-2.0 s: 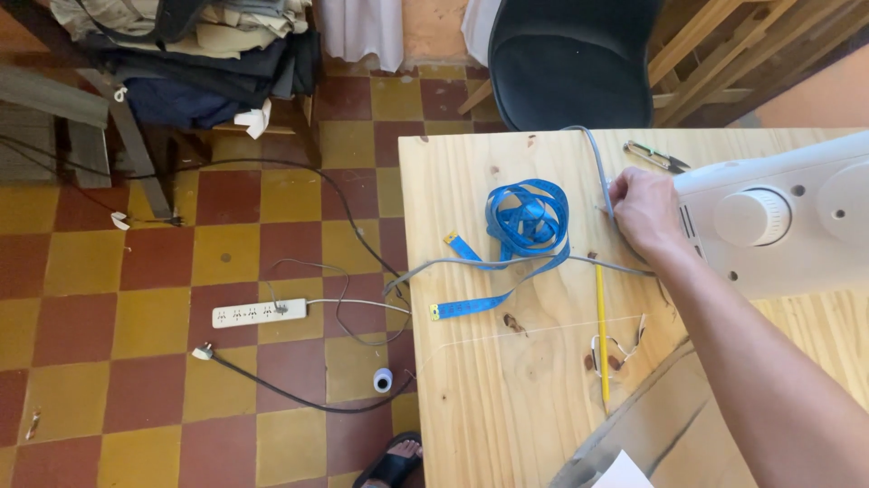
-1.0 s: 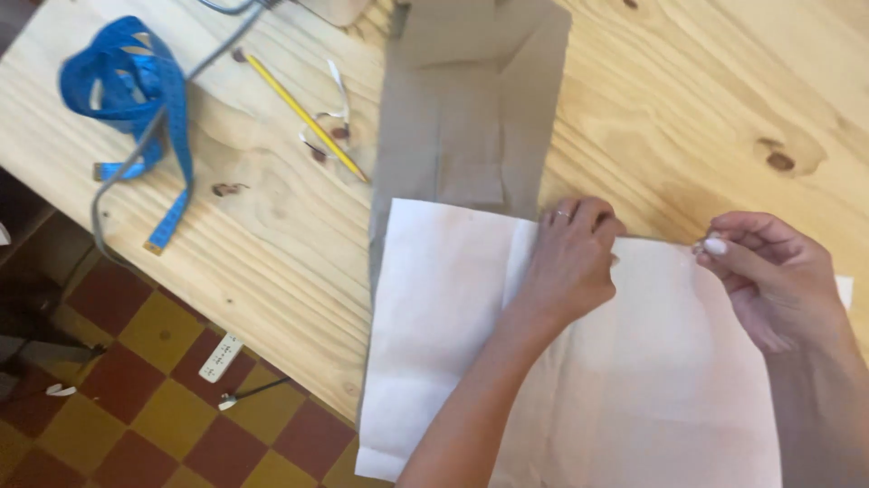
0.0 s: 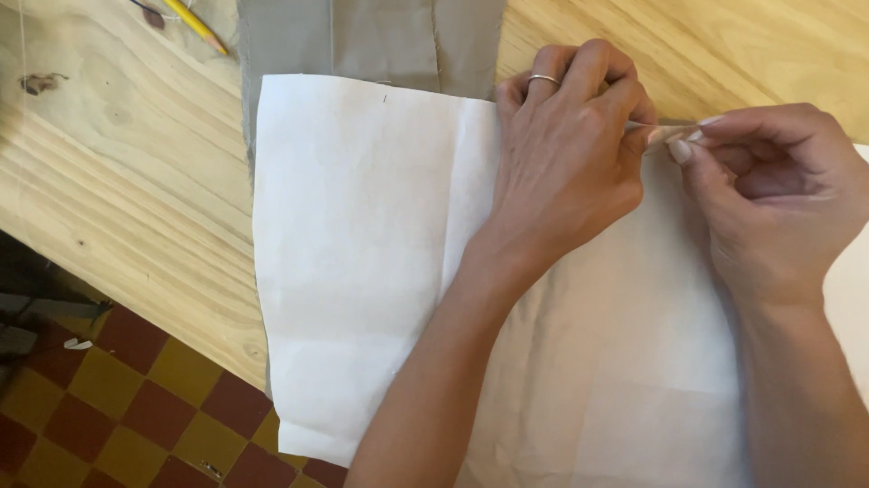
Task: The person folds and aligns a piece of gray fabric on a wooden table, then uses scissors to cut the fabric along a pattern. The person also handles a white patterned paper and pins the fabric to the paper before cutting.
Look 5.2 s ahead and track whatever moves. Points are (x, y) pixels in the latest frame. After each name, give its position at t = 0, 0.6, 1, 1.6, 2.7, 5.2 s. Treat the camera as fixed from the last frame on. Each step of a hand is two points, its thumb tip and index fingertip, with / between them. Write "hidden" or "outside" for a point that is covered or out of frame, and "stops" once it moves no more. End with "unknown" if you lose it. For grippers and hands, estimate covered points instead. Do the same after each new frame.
metal sewing pin: (675, 134) (660, 143) (650, 147) (656, 148) (642, 154) hidden
left hand: (622, 141)/(634, 139) (603, 190)/(654, 75) (590, 174)/(649, 55) (619, 160)/(648, 43) (603, 169)/(616, 10) unknown
right hand: (681, 138)/(723, 131) (667, 133)/(678, 91) (649, 137)/(661, 73) (677, 119)/(682, 58) (649, 132)/(659, 78) outside

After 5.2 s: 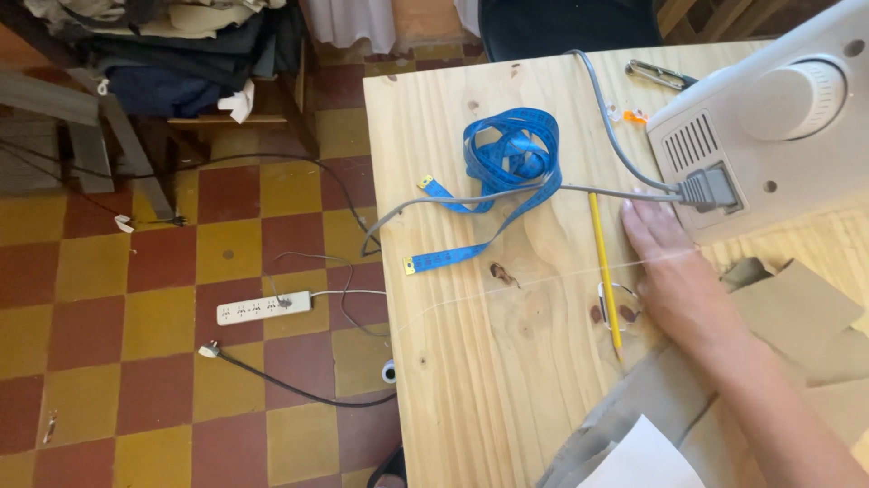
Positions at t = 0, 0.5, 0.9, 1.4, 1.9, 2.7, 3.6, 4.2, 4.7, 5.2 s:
right hand: (658, 272)/(626, 208) (661, 296)/(669, 280) (676, 278)/(680, 281) outside outside outside unknown

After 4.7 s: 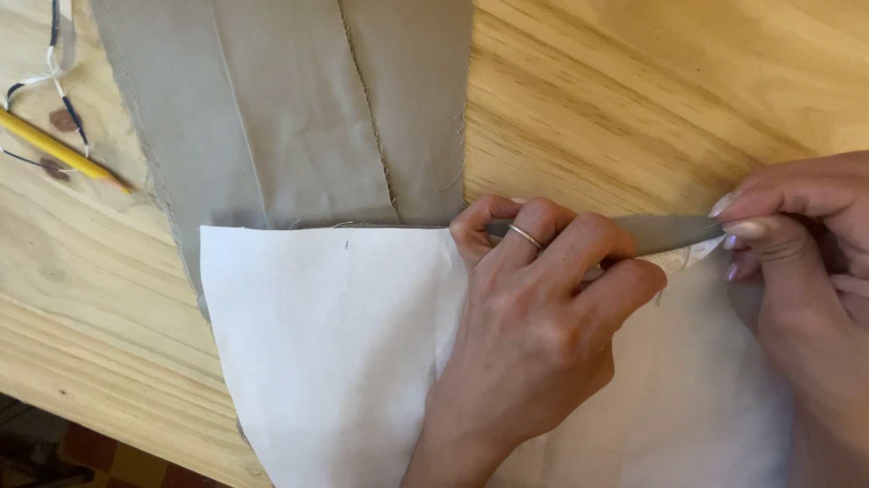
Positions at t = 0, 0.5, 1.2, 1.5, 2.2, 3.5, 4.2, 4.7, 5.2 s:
white rabbit-patterned sheet: (625, 400) (625, 414) (658, 441) (626, 422) (615, 421) (607, 420) (601, 411) outside outside
large curved gray fabric piece: (665, 232) (671, 236) (692, 269) (697, 286) (696, 298) (695, 338) (684, 351) hidden hidden
metal sewing pin: (720, 221) hidden hidden hidden hidden (686, 229) hidden hidden hidden
left hand: (563, 257)/(634, 296) (569, 264)/(653, 296) (604, 282)/(641, 259) (638, 267)/(663, 257) (606, 299)/(666, 204) (640, 260)/(647, 214) (629, 241)/(638, 200) (399, 427)/(358, 404) outside/(245, 482)
right hand: (753, 196)/(741, 215) (745, 208)/(724, 222) (735, 203)/(706, 234) (736, 220)/(716, 238) (692, 219)/(673, 206) (740, 220)/(702, 213) (771, 211)/(689, 212) outside outside

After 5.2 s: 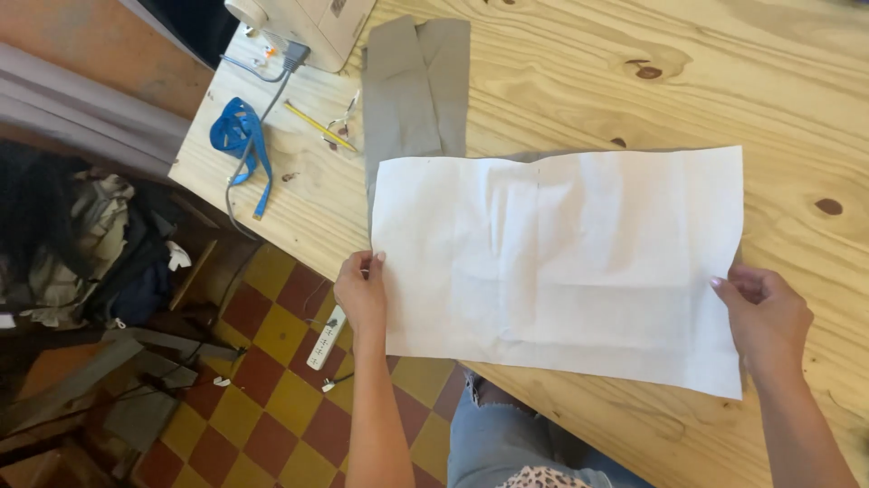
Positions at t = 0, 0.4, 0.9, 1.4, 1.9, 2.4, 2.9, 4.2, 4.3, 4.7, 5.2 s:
white rabbit-patterned sheet: (557, 264) (563, 286) (567, 291) (567, 293) (563, 291) (641, 282) (647, 286) (802, 309) (811, 316) (811, 318) (794, 299)
left hand: (378, 255)/(375, 257) (374, 273)/(371, 267) (386, 286)/(373, 284) (381, 284)/(365, 275) (386, 307)/(365, 298) (759, 377)/(733, 324) (546, 274)/(531, 265) (672, 299)/(658, 283) (665, 309)/(651, 283) (732, 351)/(743, 295) (853, 377)/(801, 343)
right hand: (717, 279)/(737, 270) (751, 304)/(750, 301) (731, 292)/(749, 272) (721, 302)/(745, 281) (717, 320)/(751, 299) (781, 300)/(728, 309) (741, 296)/(739, 307) outside outside outside (785, 404)/(804, 374)

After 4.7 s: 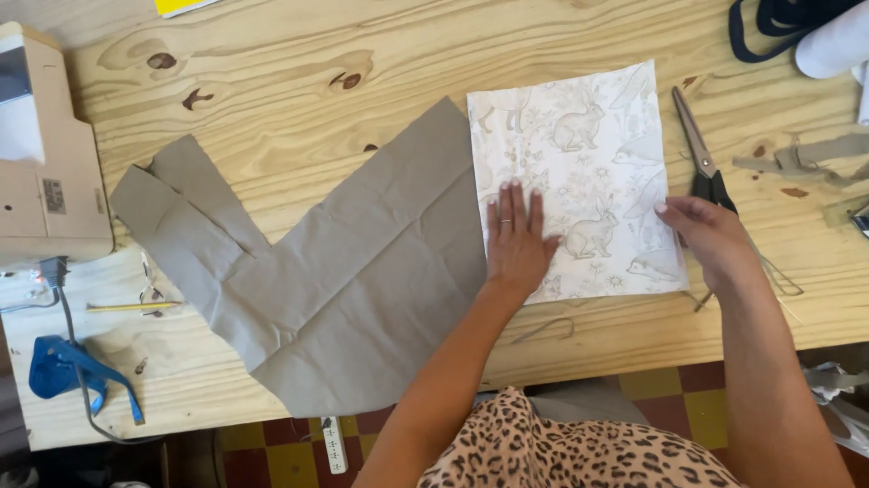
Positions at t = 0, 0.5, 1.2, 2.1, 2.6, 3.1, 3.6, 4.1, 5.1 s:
white rabbit-patterned sheet: (576, 183) (539, 187) (525, 174) (504, 202) (521, 216) (518, 207) (514, 205) stops
left hand: (562, 238)/(538, 192) (618, 210)/(591, 200) (450, 230)/(436, 210) (439, 229)/(430, 229) (439, 244)/(445, 247) (456, 264)/(449, 263) (437, 240)/(440, 252) (441, 244)/(435, 257) (517, 280)/(505, 248)
right hand: (660, 207)/(659, 205) (592, 264)/(590, 231) (613, 224)/(611, 215) (592, 177)/(596, 193) (611, 181)/(603, 188) (599, 181)/(598, 181) (588, 162)/(589, 165) (513, 165)/(536, 121) (542, 294)/(527, 239)

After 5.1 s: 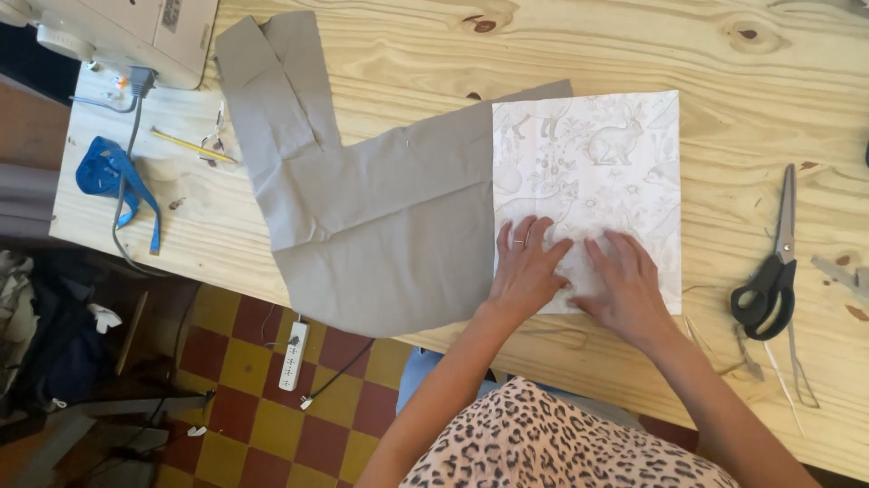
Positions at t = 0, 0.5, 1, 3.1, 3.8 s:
white rabbit-patterned sheet: (587, 203) (589, 206) (590, 206) (581, 155) (500, 245)
folded gray fabric strip: (278, 84) (278, 84) (278, 84) (259, 60) (421, 133)
left hand: (562, 276)/(566, 241) (526, 304)/(529, 240) (503, 309)/(502, 244) (240, 20)/(250, 17) (346, 106)/(378, 81)
right hand: (577, 300)/(589, 242) (600, 312)/(596, 234) (665, 312)/(666, 227) (523, 249)/(513, 236) (532, 178)/(541, 150)

